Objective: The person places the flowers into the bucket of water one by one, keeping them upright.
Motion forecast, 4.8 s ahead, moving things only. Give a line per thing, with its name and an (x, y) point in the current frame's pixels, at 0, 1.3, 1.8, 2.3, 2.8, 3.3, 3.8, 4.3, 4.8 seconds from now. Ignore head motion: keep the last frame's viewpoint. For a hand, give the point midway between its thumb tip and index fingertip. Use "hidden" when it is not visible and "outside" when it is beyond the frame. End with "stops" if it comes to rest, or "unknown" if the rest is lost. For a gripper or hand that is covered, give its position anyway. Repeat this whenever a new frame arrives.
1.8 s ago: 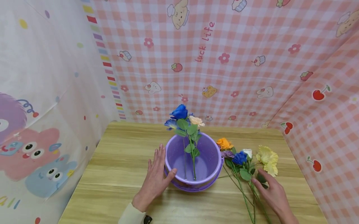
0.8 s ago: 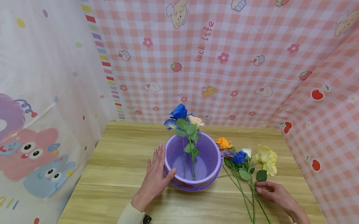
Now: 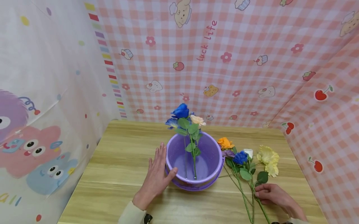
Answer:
blue rose: (244, 168) (247, 151) (244, 140) (240, 126) (233, 115) (225, 111) (219, 114) (212, 121) (209, 127)
right hand: (251, 189) (247, 168) (241, 156) (234, 145) (227, 138) (219, 133) (211, 136) (206, 142) (203, 146)

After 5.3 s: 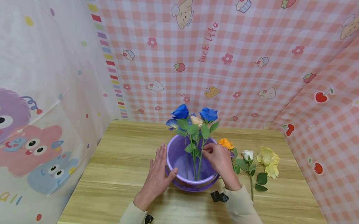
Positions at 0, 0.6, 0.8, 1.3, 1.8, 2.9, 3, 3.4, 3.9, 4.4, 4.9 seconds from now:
blue rose: (206, 129) (206, 138) stops
right hand: (201, 149) (202, 147) (203, 146) (214, 146) (226, 149) (246, 159) (246, 160) (244, 165) (244, 167) stops

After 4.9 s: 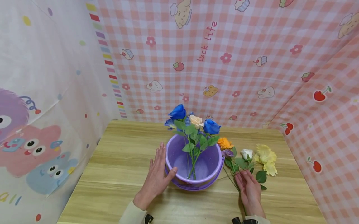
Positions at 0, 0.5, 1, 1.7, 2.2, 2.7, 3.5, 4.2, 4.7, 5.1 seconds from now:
yellow flower: (264, 159) (264, 159) (265, 157) (273, 150) (278, 141) (280, 134) (271, 121) (253, 116) (233, 115) (216, 114)
right hand: (241, 167) (242, 166) (244, 165) (246, 160) (249, 156) (250, 150) (240, 143) (226, 144) (215, 147) (207, 148)

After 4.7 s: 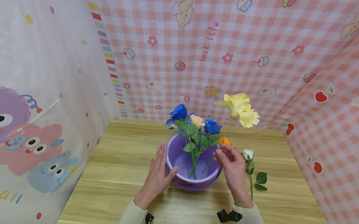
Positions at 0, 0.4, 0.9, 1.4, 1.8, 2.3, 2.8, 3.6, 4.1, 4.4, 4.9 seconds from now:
yellow flower: (234, 115) (217, 114) (209, 115) (207, 120) stops
right hand: (215, 147) (208, 148) (205, 148) (203, 149) (207, 147) (218, 147) (227, 149) (244, 154) (250, 160) (252, 166) (253, 174)

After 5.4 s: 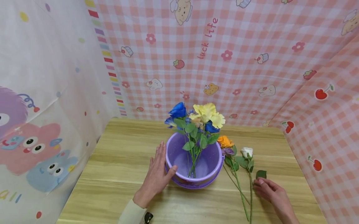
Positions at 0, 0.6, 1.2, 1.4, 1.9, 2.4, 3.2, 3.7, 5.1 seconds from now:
white rose: (249, 165) (249, 165) (245, 163) (246, 162) (246, 161) (247, 159) (254, 146) (258, 136) (251, 116)
right hand: (254, 176) (252, 181) (247, 175) (246, 175) (242, 174) (244, 170) (246, 160) (247, 152) (233, 136)

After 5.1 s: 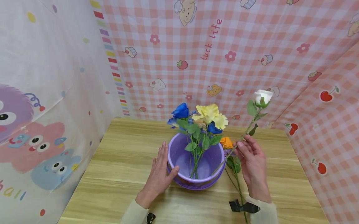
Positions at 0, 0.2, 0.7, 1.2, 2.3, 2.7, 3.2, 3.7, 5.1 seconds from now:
white rose: (255, 118) (251, 118) (237, 122) (228, 126) (224, 135) (222, 145) stops
right hand: (236, 138) (232, 138) (221, 143) (216, 148) (214, 148) (221, 149) (237, 151) (243, 154) (238, 169)

